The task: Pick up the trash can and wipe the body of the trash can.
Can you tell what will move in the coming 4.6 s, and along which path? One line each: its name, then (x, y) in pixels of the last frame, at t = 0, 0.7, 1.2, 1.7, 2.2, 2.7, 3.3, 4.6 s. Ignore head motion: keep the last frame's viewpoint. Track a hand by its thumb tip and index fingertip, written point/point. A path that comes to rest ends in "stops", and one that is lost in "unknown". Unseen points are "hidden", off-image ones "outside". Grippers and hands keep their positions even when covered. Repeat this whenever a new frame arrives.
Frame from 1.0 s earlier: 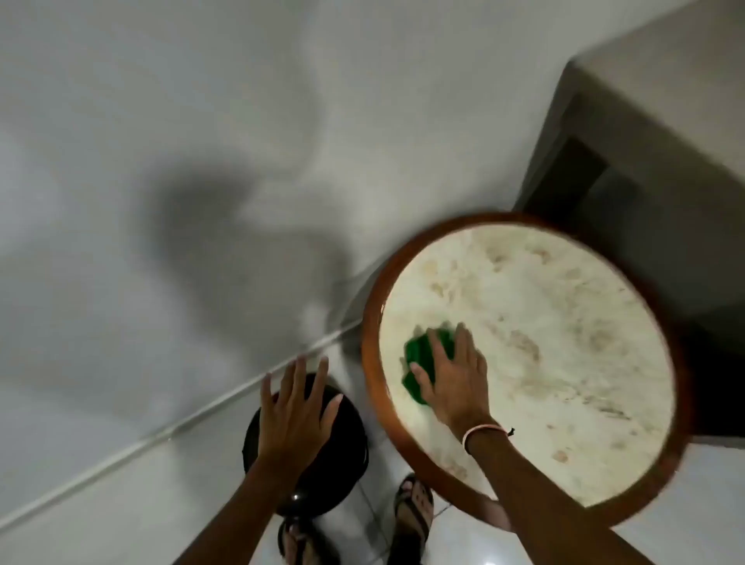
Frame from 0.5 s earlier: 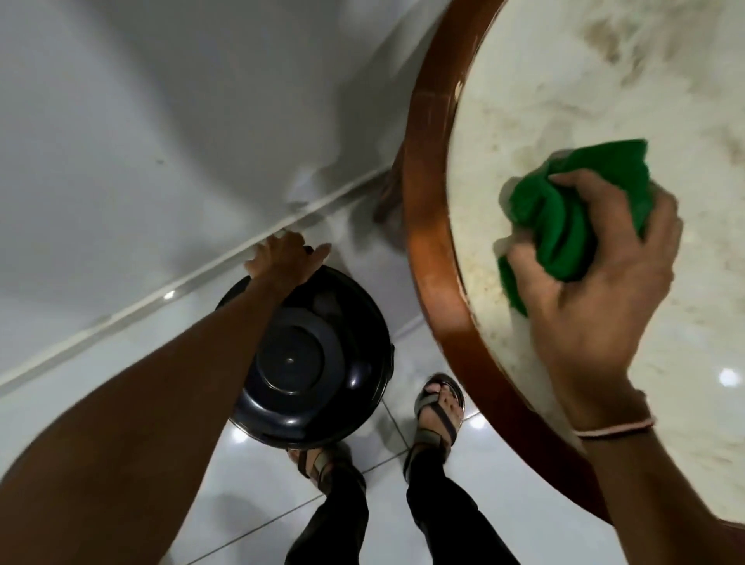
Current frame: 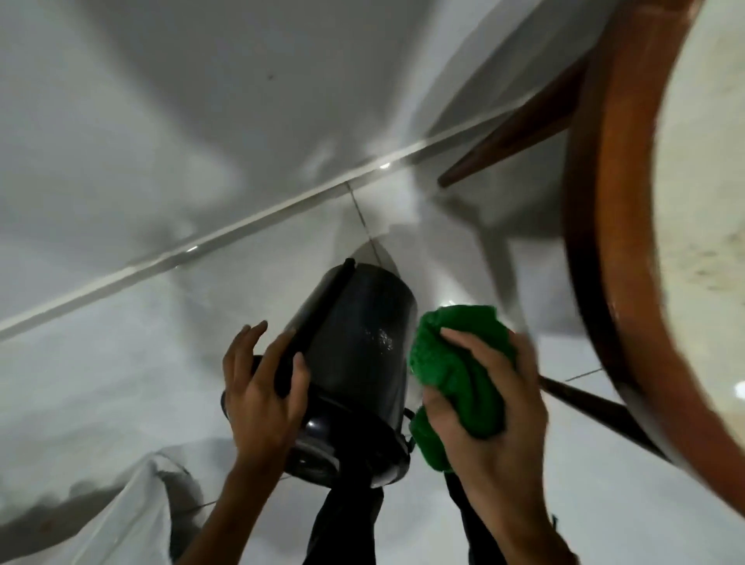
green cloth: (461, 379) (334, 349) (319, 373) (314, 379) (329, 375) (357, 367) (352, 406) (404, 421)
black lidded trash can: (340, 373) (314, 381) (324, 375) (320, 376) (310, 380) (314, 386) (341, 383) (384, 430)
left hand: (293, 355)/(289, 337) (278, 387)/(232, 340) (280, 369)/(234, 324) (248, 364)/(218, 326) (226, 390)/(201, 365) (221, 407)/(204, 380) (279, 402)/(251, 370) (339, 396)/(338, 362)
right hand: (421, 392)/(433, 337) (322, 360)/(313, 335) (308, 373)/(302, 353) (303, 406)/(292, 377) (325, 404)/(309, 374) (348, 399)/(344, 364) (350, 438)/(329, 413) (404, 450)/(381, 414)

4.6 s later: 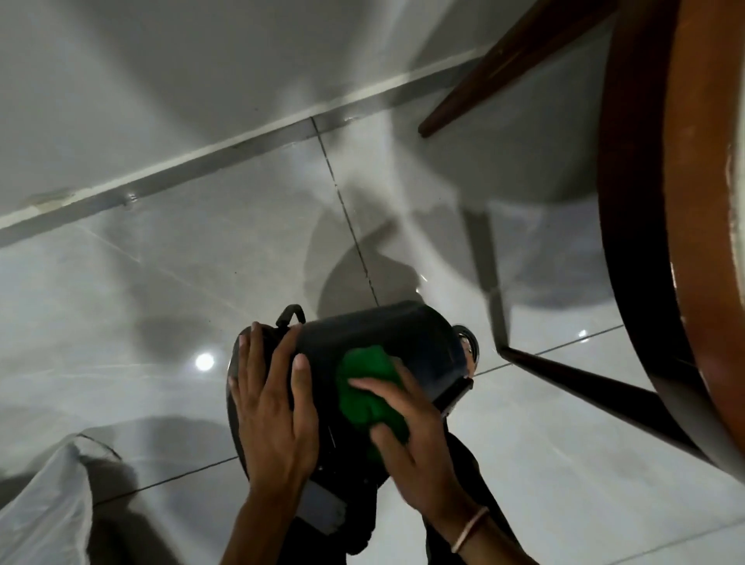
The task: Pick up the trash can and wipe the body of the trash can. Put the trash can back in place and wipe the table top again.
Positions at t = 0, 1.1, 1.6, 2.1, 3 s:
green cloth: (371, 391) (388, 313) (423, 317) (467, 398) (641, 114)
black lidded trash can: (347, 402) (335, 419) (332, 420) (344, 413) (342, 261)
left hand: (292, 360)/(294, 322) (270, 403)/(250, 357) (279, 398)/(274, 346) (347, 363)/(330, 378) (321, 130)/(291, 124)
right hand: (370, 425)/(345, 383) (369, 294)/(378, 295) (406, 323)/(411, 304) (456, 392)/(456, 365) (601, 73)/outside

